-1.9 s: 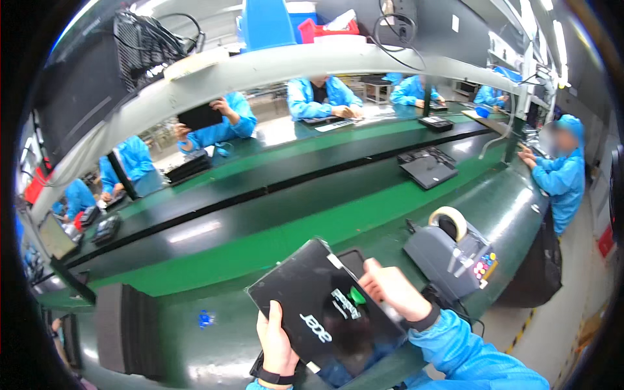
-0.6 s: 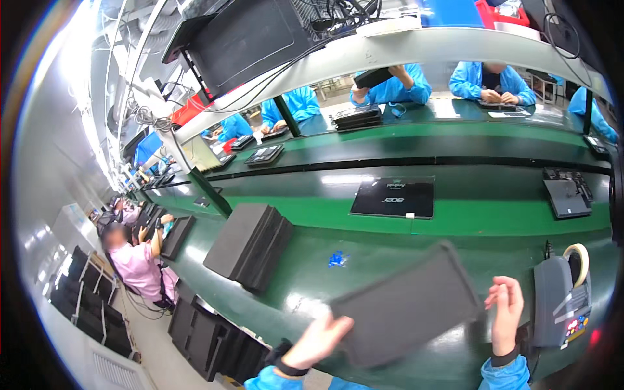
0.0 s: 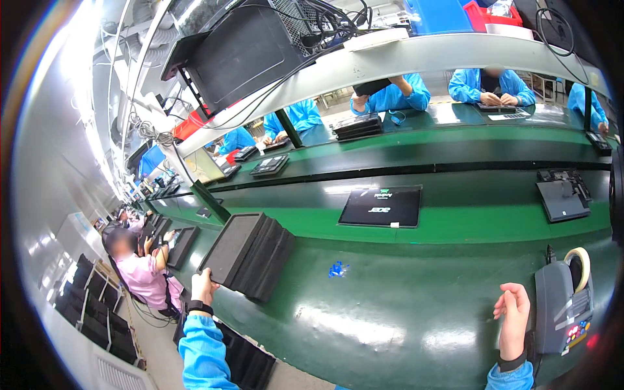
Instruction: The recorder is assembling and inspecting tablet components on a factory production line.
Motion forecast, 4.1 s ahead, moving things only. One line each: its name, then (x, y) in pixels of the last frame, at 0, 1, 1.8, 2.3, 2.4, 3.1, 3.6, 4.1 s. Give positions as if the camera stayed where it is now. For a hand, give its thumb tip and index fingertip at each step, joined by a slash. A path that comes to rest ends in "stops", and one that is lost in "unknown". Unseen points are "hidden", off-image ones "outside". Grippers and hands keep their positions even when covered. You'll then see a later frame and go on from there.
black foam tray: (231, 249) (244, 248) stops
left hand: (207, 267)/(208, 273) (398, 267)/(403, 263) (426, 287)/(432, 288) (428, 294)/(434, 293) (431, 293)/(437, 292) stops
right hand: (509, 290)/(505, 288) (478, 291)/(477, 289) (467, 282)/(466, 279) stops

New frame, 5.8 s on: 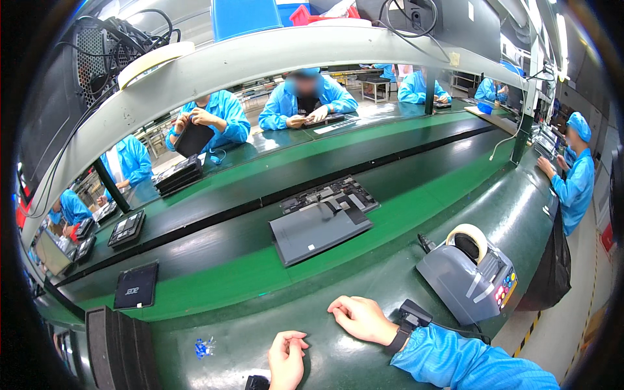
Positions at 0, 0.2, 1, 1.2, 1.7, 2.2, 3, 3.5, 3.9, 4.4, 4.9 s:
tablet display panel: (318, 232) (318, 232) (318, 232) (318, 232) (318, 232) (250, 254) (230, 362) outside outside outside outside
tablet chassis with circuit board: (331, 198) (331, 198) (331, 198) (331, 198) (331, 198) (273, 217) (312, 266) (345, 329) (355, 329) stops
right hand: (337, 313)/(335, 309) (337, 313)/(335, 308) (340, 311)/(338, 308) (342, 311)/(339, 307) (344, 235)/(353, 223) (327, 204)/(342, 211) (377, 256)/(365, 267) (423, 310)/(427, 308) (367, 358)/(358, 357) (356, 360)/(347, 360) (358, 359)/(350, 358)

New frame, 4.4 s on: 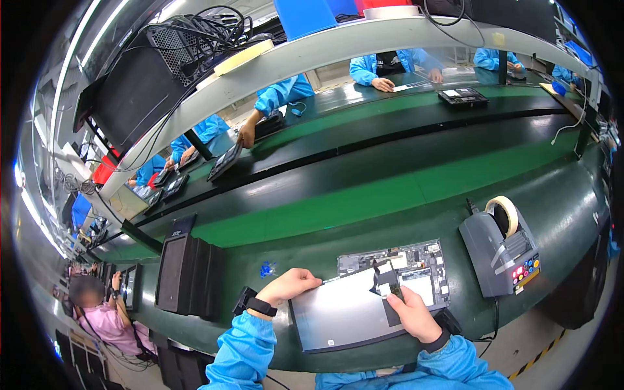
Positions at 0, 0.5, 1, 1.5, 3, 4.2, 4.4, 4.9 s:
tablet display panel: (348, 311) (349, 310) (353, 310) (354, 309) (385, 262) (399, 279) stops
tablet chassis with circuit board: (398, 271) (398, 271) (398, 271) (398, 271) (398, 271) (398, 271) (392, 287) (394, 284)
left hand: (321, 282)/(314, 289) (327, 280)/(316, 285) (328, 281)/(324, 278) (331, 281)/(328, 282) (386, 226)/(378, 245) (346, 287)/(336, 289) (345, 288)/(335, 289) (346, 269)/(338, 271)
right hand: (390, 297)/(384, 295) (392, 296)/(386, 294) (393, 295)/(387, 294) (393, 297)/(386, 295) (440, 285)/(420, 290) (441, 274)/(443, 274) (451, 263)/(461, 260) (443, 269)/(454, 272)

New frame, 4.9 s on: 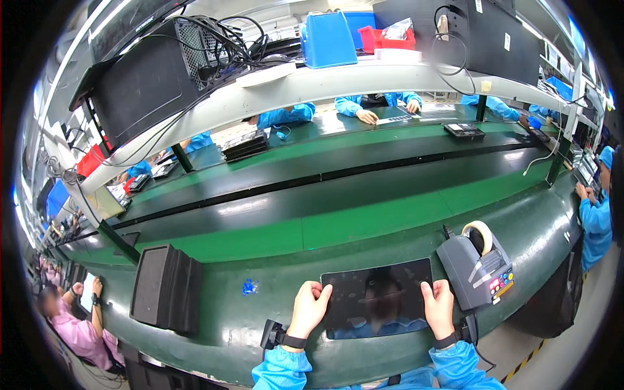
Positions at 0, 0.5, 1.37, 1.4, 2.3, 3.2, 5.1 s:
tablet display panel: (377, 299) (371, 311) (383, 315) (382, 315) (354, 347) (355, 301) (378, 329)
tablet chassis with circuit board: (377, 301) (371, 311) (377, 315) (376, 315) (355, 346) (356, 300) (375, 330)
left hand: (331, 288)/(322, 291) (329, 302)/(321, 291) (313, 318)/(300, 298) (313, 320)/(300, 300) (323, 326)/(310, 309) (303, 297)/(288, 283) (323, 305)/(326, 299)
right hand: (423, 286)/(433, 289) (420, 298)/(422, 292) (500, 303)/(495, 308) (508, 301)/(504, 306) (365, 317)/(358, 308) (371, 373)/(366, 367) (497, 305)/(492, 310)

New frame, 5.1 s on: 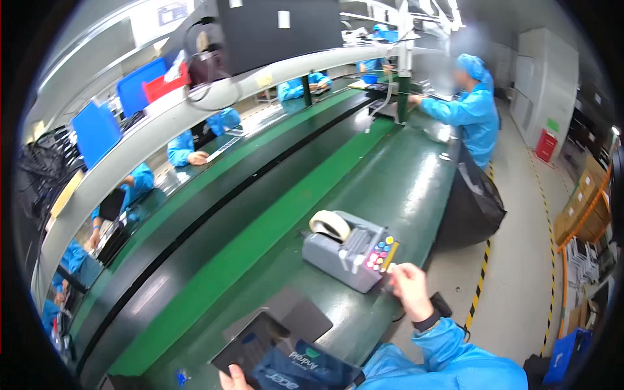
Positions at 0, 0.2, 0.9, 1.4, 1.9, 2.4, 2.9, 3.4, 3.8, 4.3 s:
tablet display panel: (288, 363) (279, 370) (275, 373) (272, 370) (270, 362) (263, 356) (198, 295) (185, 281) (163, 302) (163, 302)
tablet chassis with circuit board: (288, 363) (279, 370) (275, 373) (272, 370) (270, 362) (263, 356) (198, 295) (185, 281) (163, 302) (163, 302)
flat dark foam pad: (288, 320) (288, 320) (288, 320) (288, 320) (288, 320) (288, 320) (288, 320) (288, 320) (272, 329) hidden
left hand: (231, 365)/(233, 357) (243, 363)/(242, 351) (240, 369)/(235, 356) (241, 369)/(237, 357) (243, 368)/(240, 357) (240, 365)/(236, 352) (169, 316)/(177, 306) (184, 304)/(183, 303) (259, 359)/(243, 360) unknown
right hand: (402, 267)/(400, 274) (422, 249)/(419, 255) (296, 321)/(304, 319) (287, 320)/(295, 319) (292, 306)/(292, 315) (282, 315)/(283, 322) (353, 305)/(352, 316) (352, 307)/(354, 319) (325, 314)/(326, 295) (306, 306)/(299, 304)

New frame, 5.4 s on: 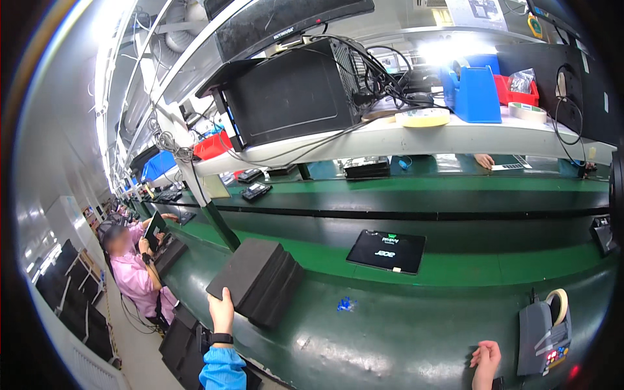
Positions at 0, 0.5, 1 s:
left hand: (225, 290)/(215, 287) (231, 308)/(223, 299) (412, 300)/(416, 296)
right hand: (485, 347)/(481, 343) (478, 351)/(475, 350) (451, 312)/(450, 308)

